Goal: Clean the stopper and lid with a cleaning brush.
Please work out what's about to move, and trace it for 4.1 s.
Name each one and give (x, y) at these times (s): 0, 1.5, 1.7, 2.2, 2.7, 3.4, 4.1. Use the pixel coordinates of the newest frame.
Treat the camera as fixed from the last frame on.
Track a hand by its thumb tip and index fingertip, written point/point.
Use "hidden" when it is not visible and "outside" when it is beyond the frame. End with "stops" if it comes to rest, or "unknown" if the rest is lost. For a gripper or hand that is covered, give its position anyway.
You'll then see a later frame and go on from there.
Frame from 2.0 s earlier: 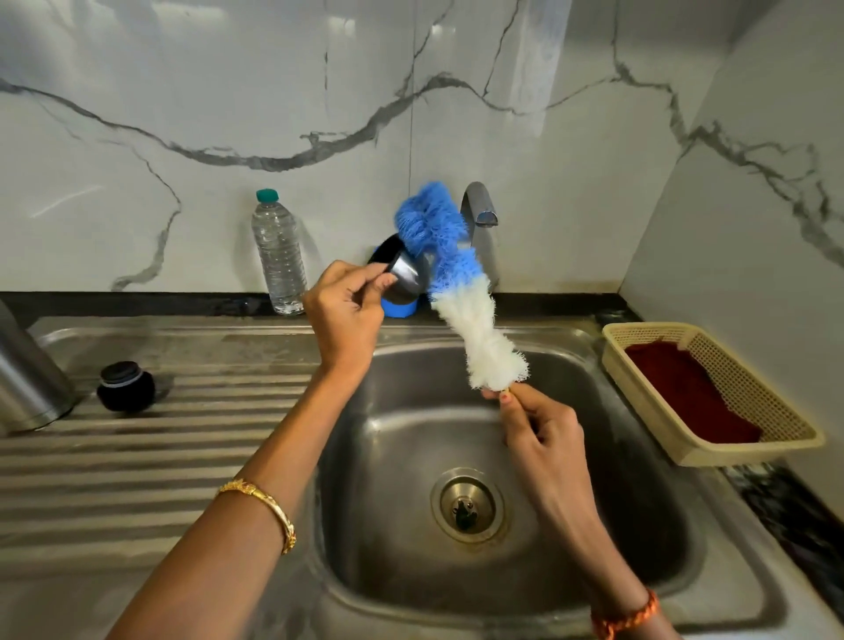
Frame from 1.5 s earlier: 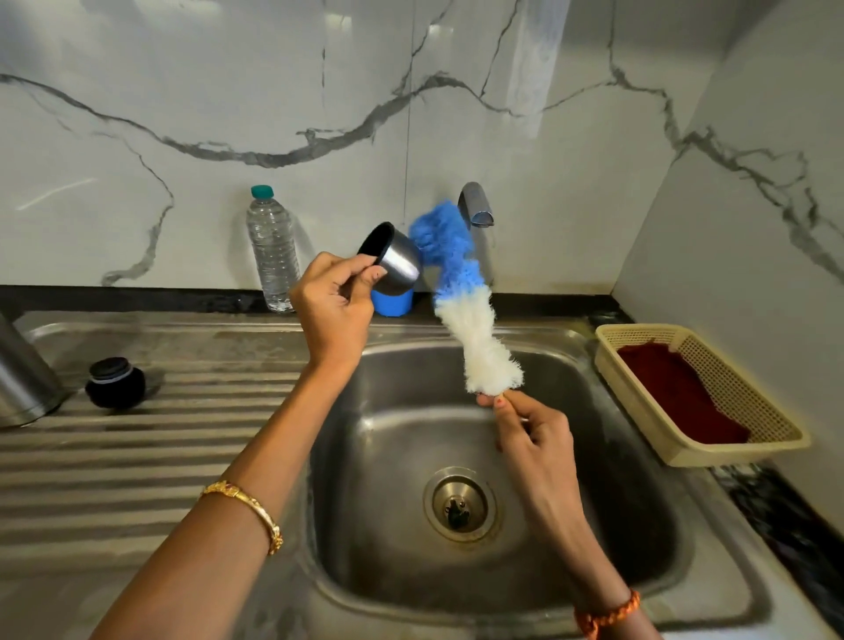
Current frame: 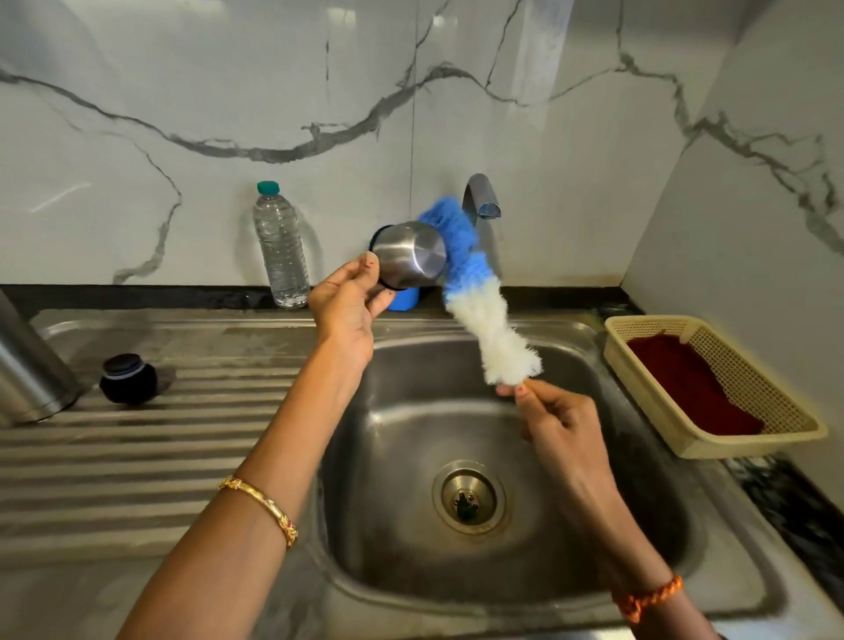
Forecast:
blue and white bottle brush: (496, 338) (475, 341) (483, 337) (466, 351) (474, 346) (489, 333) (499, 338)
steel thermos cup lid: (407, 255) (392, 266) (397, 264) (386, 264) (410, 238) (403, 252) (414, 256)
left hand: (378, 262)/(375, 257) (380, 258)/(375, 251) (384, 264)/(379, 259) (384, 273)/(389, 260) (380, 251)/(383, 249) (387, 257)/(380, 255) (397, 265)/(394, 243)
right hand: (520, 381)/(493, 384) (497, 387)/(489, 420) (494, 388)/(481, 412) (486, 403)/(478, 439) (481, 399)/(454, 404) (502, 380)/(476, 388) (514, 386)/(506, 419)

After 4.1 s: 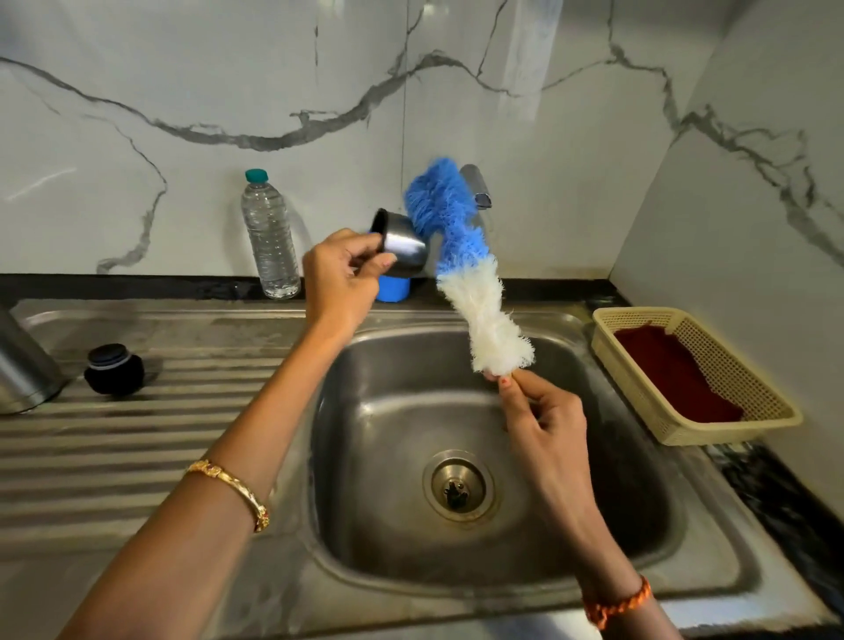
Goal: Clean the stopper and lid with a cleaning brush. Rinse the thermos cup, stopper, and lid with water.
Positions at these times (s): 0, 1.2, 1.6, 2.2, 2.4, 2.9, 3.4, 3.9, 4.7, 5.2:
blue and white bottle brush: (489, 327) (352, 388) (361, 388) (441, 222) (442, 181) (403, 203) (392, 220) (404, 201) stops
steel thermos cup lid: (405, 245) (196, 361) (192, 371) (201, 368) (205, 360) (184, 373) stops
left hand: (387, 255)/(384, 233) (178, 377)/(195, 362) (173, 406)/(189, 390) (206, 374)/(201, 371) (220, 362)/(199, 352) (305, 395)/(305, 342) (300, 411)/(302, 363) (302, 406)/(301, 361) (300, 411)/(295, 373) (296, 405)/(299, 365)
right hand: (504, 375)/(495, 407) (358, 419)/(361, 440) (383, 424)/(361, 433) (493, 239)/(498, 254) (485, 167)/(489, 175) (416, 152)/(415, 148) (393, 181)/(393, 138) (429, 282)/(465, 270) (445, 276)/(457, 268) (449, 280)/(477, 267)

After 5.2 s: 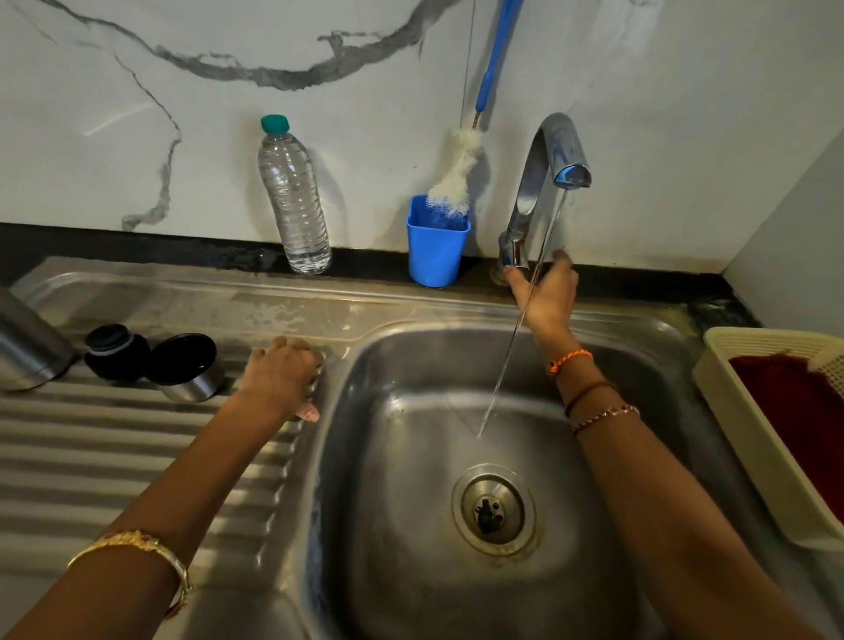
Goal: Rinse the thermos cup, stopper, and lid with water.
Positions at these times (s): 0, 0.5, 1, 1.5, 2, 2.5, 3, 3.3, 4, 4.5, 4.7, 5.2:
steel thermos flask: (18, 340) (18, 340) (18, 340) (60, 181) (494, 348) (463, 334) (470, 338) (431, 335) (479, 324) (508, 325) (492, 323) (515, 320)
left hand: (312, 408)/(321, 358) (199, 353)/(184, 341) outside outside (431, 355)/(423, 356) (401, 322)/(392, 333) (406, 338)/(420, 361) (354, 338)/(350, 341) (397, 308)/(402, 317) (415, 308)/(418, 313) (404, 311)/(409, 319) (418, 324)/(442, 337)
right hand: (509, 269)/(547, 253) (417, 320)/(420, 321) outside outside (541, 269)/(557, 317) (532, 254)/(524, 266) (533, 248)/(542, 236) (500, 257)/(524, 267) (567, 261)/(564, 250) (478, 312)/(489, 297) (518, 293)/(520, 285) (461, 323)/(463, 303)

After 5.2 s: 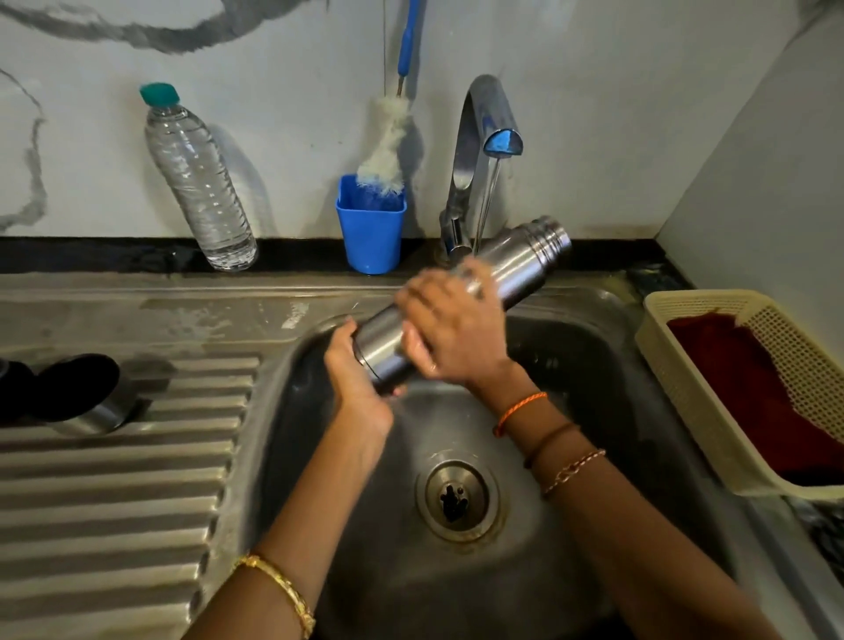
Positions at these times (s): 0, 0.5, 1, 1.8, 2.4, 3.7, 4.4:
steel thermos flask: (462, 303) (425, 305) (400, 329) (409, 314) (421, 328) (511, 320) (426, 345)
left hand: (357, 318)/(385, 330) (352, 322)/(346, 322) (324, 361)/(366, 373) (335, 341)/(359, 346) (363, 359)/(392, 373) (552, 300)/(556, 262) (380, 390)/(427, 418)
right hand: (403, 314)/(405, 291) (486, 224)/(495, 248) (423, 229)/(448, 237) (450, 218)/(472, 222) (445, 239)/(447, 203) (526, 368)/(500, 357) (433, 234)/(447, 233)

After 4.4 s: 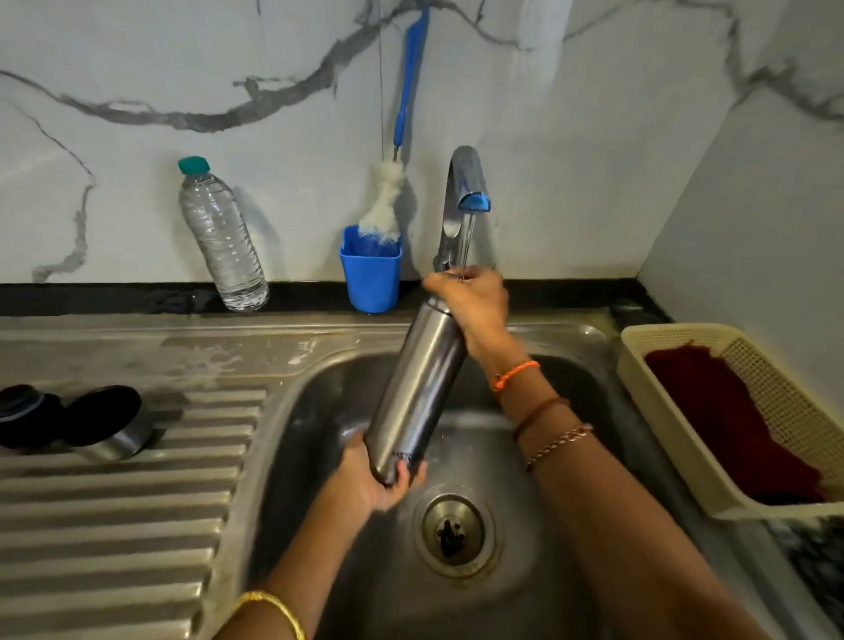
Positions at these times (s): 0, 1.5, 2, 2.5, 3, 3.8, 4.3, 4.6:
steel thermos flask: (421, 376) (434, 370) (437, 370) (433, 384) (431, 376) (461, 385) (474, 379) (408, 357)
left hand: (378, 420)/(423, 447) (404, 408)/(410, 433) (399, 405)/(419, 424) (396, 420)/(422, 427) (391, 418)/(412, 428) (456, 345)/(407, 329) (522, 335)/(504, 296) (325, 311)/(325, 324)
right hand: (424, 276)/(437, 275) (416, 302)/(462, 287) (424, 306)/(456, 290) (414, 338)/(446, 317) (422, 330)/(453, 314) (525, 400)/(493, 406) (482, 426)/(477, 409) (477, 345)/(484, 333)

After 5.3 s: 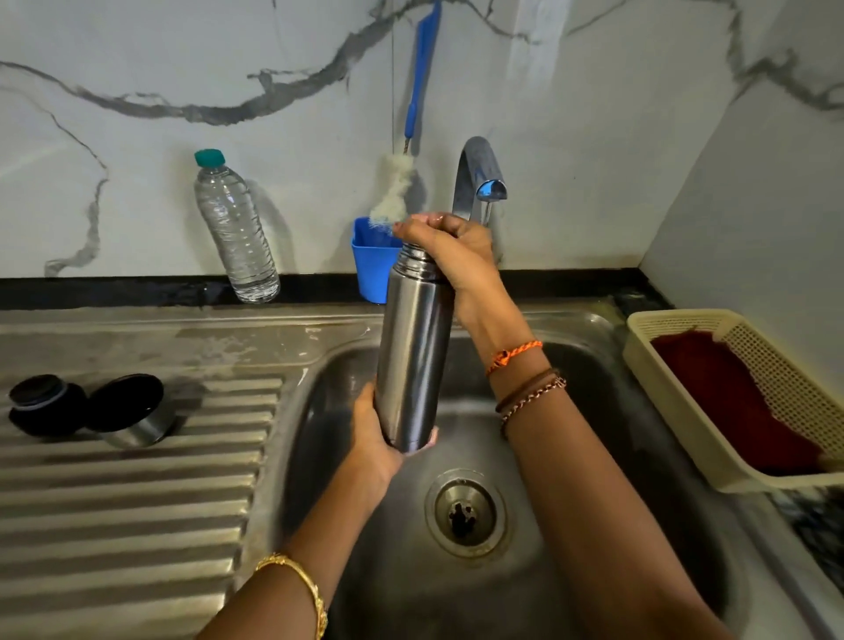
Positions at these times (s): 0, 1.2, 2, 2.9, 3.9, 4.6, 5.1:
steel thermos flask: (414, 343) (415, 368) (439, 351) (447, 344) (434, 384) (493, 385) (397, 334)
left hand: (384, 374)/(415, 389) (378, 393)/(410, 413) (397, 385)/(417, 388) (397, 378)/(420, 395) (404, 417)/(423, 429) (526, 342)/(507, 312) (342, 272)/(341, 273)
right hand: (391, 231)/(405, 227) (451, 277)/(454, 291) (433, 259)/(448, 231) (436, 288)/(487, 242) (412, 336)/(461, 301) (522, 415)/(493, 416) (458, 320)/(448, 336)

